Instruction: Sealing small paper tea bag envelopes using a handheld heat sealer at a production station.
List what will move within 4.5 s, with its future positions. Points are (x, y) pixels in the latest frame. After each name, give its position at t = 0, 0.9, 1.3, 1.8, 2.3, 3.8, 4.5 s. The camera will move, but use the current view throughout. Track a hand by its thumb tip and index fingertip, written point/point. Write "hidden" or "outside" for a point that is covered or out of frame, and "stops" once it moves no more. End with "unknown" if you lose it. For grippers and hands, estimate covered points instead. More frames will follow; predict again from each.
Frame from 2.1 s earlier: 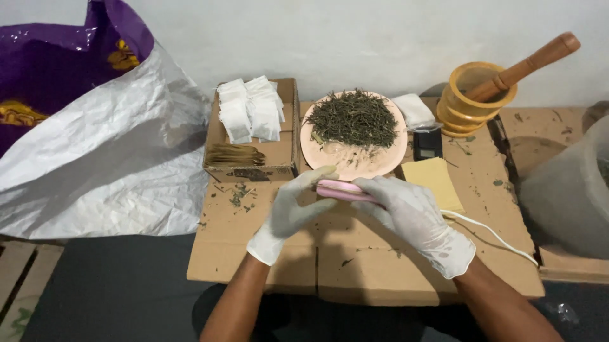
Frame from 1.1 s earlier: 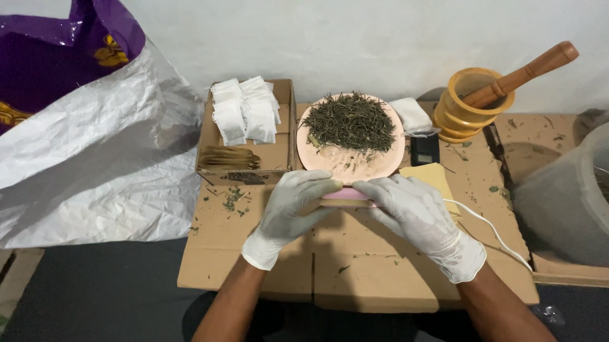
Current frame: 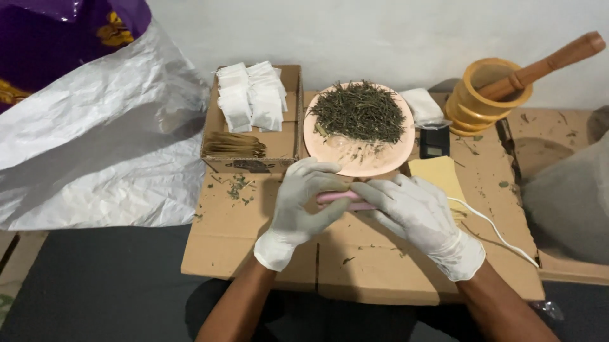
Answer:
pink handheld heat sealer: (350, 199) (356, 194) (355, 195) (357, 191) (356, 193) (351, 205) (365, 192)
tan paper envelope: (343, 186) (344, 197) (342, 199) (344, 195) (347, 198) (340, 206) (337, 210)
left hand: (353, 202)/(346, 187) (351, 197)/(346, 183) (362, 198)/(348, 184) (356, 201)/(346, 181) (346, 202)/(351, 180) (350, 216)/(346, 190) (330, 205)/(326, 208)
right hand: (367, 209)/(356, 185) (363, 203)/(355, 181) (361, 206)/(355, 185) (369, 203)/(359, 179) (372, 203)/(360, 173) (356, 220)/(354, 195) (362, 202)/(360, 188)

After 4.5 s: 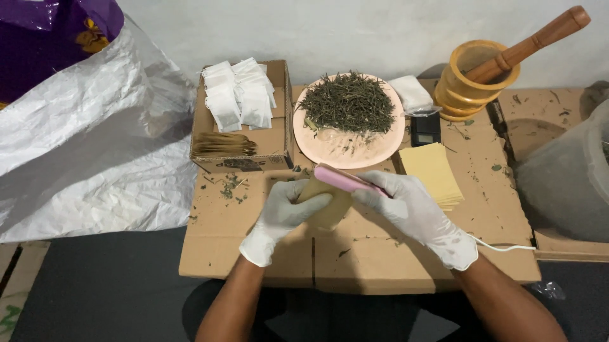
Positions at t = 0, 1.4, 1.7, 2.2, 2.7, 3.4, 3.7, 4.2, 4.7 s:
pink handheld heat sealer: (354, 184) (344, 204) (345, 202) (354, 187) (351, 182) (346, 183) (348, 184) (347, 192) (359, 187)
tan paper envelope: (328, 204) (326, 218) (327, 216) (329, 202) (329, 201) (326, 204) (325, 206) (324, 213) (294, 200)
left hand: (322, 199)/(318, 203) (337, 196)/(337, 191) (339, 201)/(337, 189) (321, 197)/(324, 187) (334, 200)/(332, 206) (335, 200)/(334, 203) (335, 203)/(333, 206) (315, 201)/(323, 207) (288, 194)/(297, 189)
right hand: (351, 195)/(349, 181) (337, 217)/(339, 197) (341, 215)/(342, 196) (356, 198)/(351, 179) (340, 188)/(336, 174) (337, 187)/(333, 176) (343, 194)/(338, 182) (332, 198)/(326, 185) (356, 202)/(351, 171)

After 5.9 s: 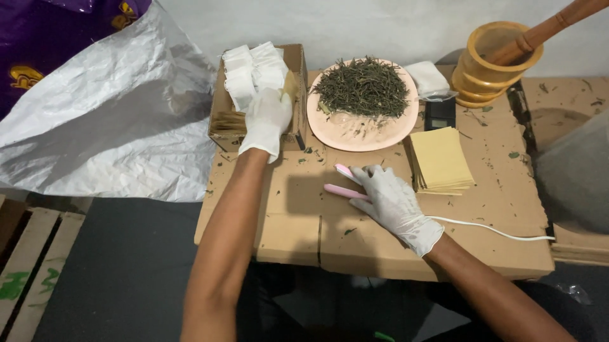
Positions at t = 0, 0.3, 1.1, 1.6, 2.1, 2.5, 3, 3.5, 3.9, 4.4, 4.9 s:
pink handheld heat sealer: (360, 188) (361, 188) (360, 188) (361, 187) (494, 149) (491, 166) (493, 175) stops
left hand: (289, 96)/(286, 104) (295, 100)/(291, 107) (305, 103)/(296, 115) (307, 96)/(291, 98) (260, 152)/(271, 145) (277, 181)/(281, 172) (304, 196)/(307, 180) (301, 192)/(304, 178) (299, 190)/(301, 180) (247, 126)/(245, 128) (275, 95)/(260, 87)
right hand: (352, 203)/(354, 173) (354, 203)/(357, 176) (356, 202)/(358, 176) (357, 201)/(360, 176) (475, 151)/(492, 143) (476, 169)/(498, 161) (473, 152)/(502, 151) (331, 192)/(325, 170) (329, 188)/(325, 176) stops

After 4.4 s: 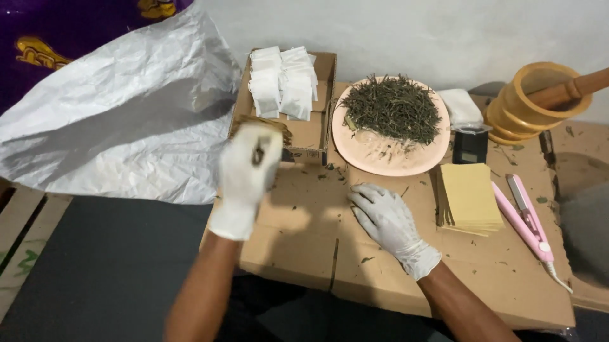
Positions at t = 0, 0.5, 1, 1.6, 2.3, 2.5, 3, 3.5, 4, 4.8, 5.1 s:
white tea bag: (296, 99) (296, 99) (299, 102) (318, 68) (401, 193) (402, 189) (391, 175) (401, 175) (389, 195) (391, 198) (382, 203)
left hand: (282, 140)/(279, 142) (304, 104)/(288, 93) (291, 105)/(284, 98) (309, 76)/(302, 79) (384, 205)/(383, 200) (391, 202)/(391, 186) (392, 180)/(380, 179) (403, 188)/(396, 190) (383, 189)/(384, 186) (381, 215)/(382, 181) (375, 204)/(373, 161)
right hand: (355, 210)/(350, 197) (356, 209)/(351, 197) (356, 209)/(353, 198) (356, 210)/(353, 199) (419, 181)/(412, 178) (418, 176)/(413, 182) (429, 179)/(440, 160) (394, 189)/(406, 163) (404, 184)/(405, 146) (404, 183)/(403, 144) (395, 193)/(395, 149)

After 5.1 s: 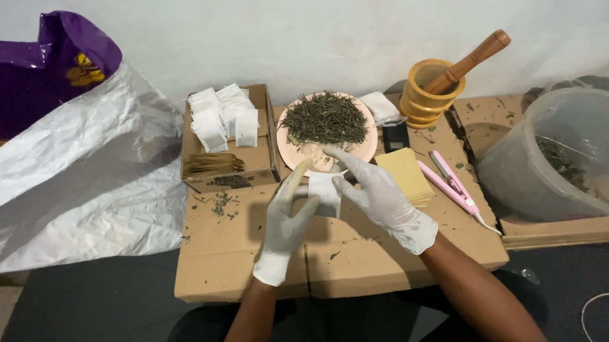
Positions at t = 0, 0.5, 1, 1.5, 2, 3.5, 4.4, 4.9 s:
pink handheld heat sealer: (450, 183) (450, 183) (450, 183) (448, 179) (446, 177) (379, 200) (374, 202) (371, 207)
white tea bag: (324, 194) (322, 189) (295, 188) (296, 188) (300, 188) (361, 211) (356, 213) (350, 216)
left hand: (318, 196)/(308, 160) (320, 190)/(302, 159) (294, 192)/(277, 167) (294, 192)/(276, 169) (299, 191)/(283, 168) (359, 211)/(348, 181) (356, 212)/(342, 184) (353, 219)/(337, 186)
right hand: (333, 183)/(324, 147) (340, 182)/(333, 148) (433, 148)/(436, 116) (439, 172)/(467, 165) (438, 187)/(454, 176) (376, 213)/(372, 190) (368, 210)/(364, 194) (367, 216)/(368, 204)

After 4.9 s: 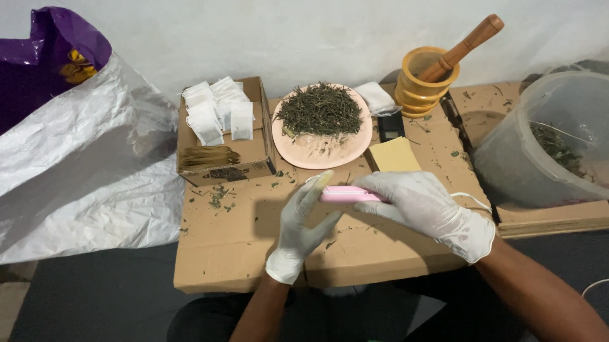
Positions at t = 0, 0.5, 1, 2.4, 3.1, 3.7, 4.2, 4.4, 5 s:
pink handheld heat sealer: (359, 196) (355, 199) (353, 199) (347, 186) (347, 181) (348, 179) (342, 180) (340, 180) (338, 182)
white tea bag: (341, 206) hidden hidden (323, 196) (327, 195) (327, 194) (320, 192) stops
left hand: (344, 209)/(327, 177) (340, 209)/(325, 175) (337, 208)/(320, 164) (343, 199)/(337, 183) (348, 192)/(341, 194) (344, 191)/(340, 195) (338, 194)/(334, 198) (340, 192)/(334, 198) (339, 192)/(334, 193)
right hand: (357, 205)/(358, 194) (353, 210)/(360, 202) (352, 207)/(354, 200) (345, 196)/(338, 181) (343, 191)/(336, 172) (342, 190)/(335, 168) (340, 192)/(336, 171) (339, 191)/(334, 173) (337, 194)/(336, 176)

